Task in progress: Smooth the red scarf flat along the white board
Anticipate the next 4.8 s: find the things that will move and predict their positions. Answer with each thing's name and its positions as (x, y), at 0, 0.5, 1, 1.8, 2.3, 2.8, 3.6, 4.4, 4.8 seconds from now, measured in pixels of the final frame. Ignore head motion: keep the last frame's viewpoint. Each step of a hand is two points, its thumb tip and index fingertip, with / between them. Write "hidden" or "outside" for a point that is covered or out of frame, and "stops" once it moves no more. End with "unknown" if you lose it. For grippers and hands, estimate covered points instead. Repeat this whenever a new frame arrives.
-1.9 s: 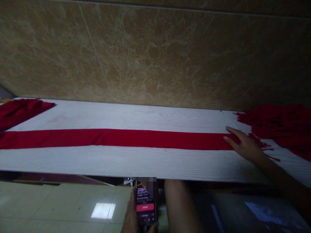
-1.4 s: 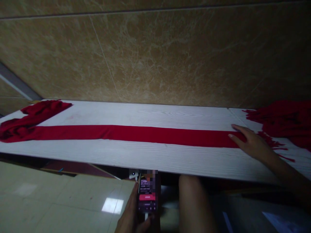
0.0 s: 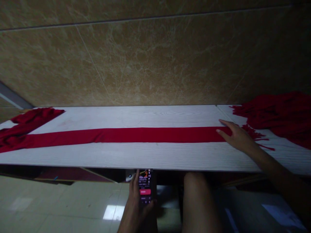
left hand: (151, 196)/(137, 171) (124, 161)/(129, 163) (176, 114)/(175, 116) (173, 117)/(173, 114) (171, 115)/(171, 114) (171, 116)/(172, 116) (172, 116)/(172, 116) stops
right hand: (218, 130)/(216, 121) (218, 129)/(215, 124) (175, 111)/(174, 111) (174, 110)/(183, 119) (171, 113)/(182, 120) stops

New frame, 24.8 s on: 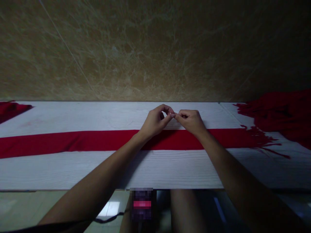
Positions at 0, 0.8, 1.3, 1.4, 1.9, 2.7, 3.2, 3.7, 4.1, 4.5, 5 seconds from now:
left hand: (174, 115)/(173, 114) (165, 131)/(167, 116) (153, 140)/(150, 125) (153, 140)/(150, 124) (159, 147)/(158, 129) (159, 149)/(160, 131) (159, 146)/(158, 130) (158, 145)/(157, 129) (156, 143)/(156, 129) (158, 144)/(155, 128) (159, 148)/(161, 132)
right hand: (171, 113)/(179, 122) (168, 116)/(175, 124) (159, 138)/(159, 123) (160, 140)/(158, 124) (163, 149)/(158, 133) (166, 149)/(160, 133) (166, 148)/(162, 132) (167, 148)/(163, 130) (169, 143)/(165, 129) (168, 144)/(166, 129) (166, 149)/(160, 132)

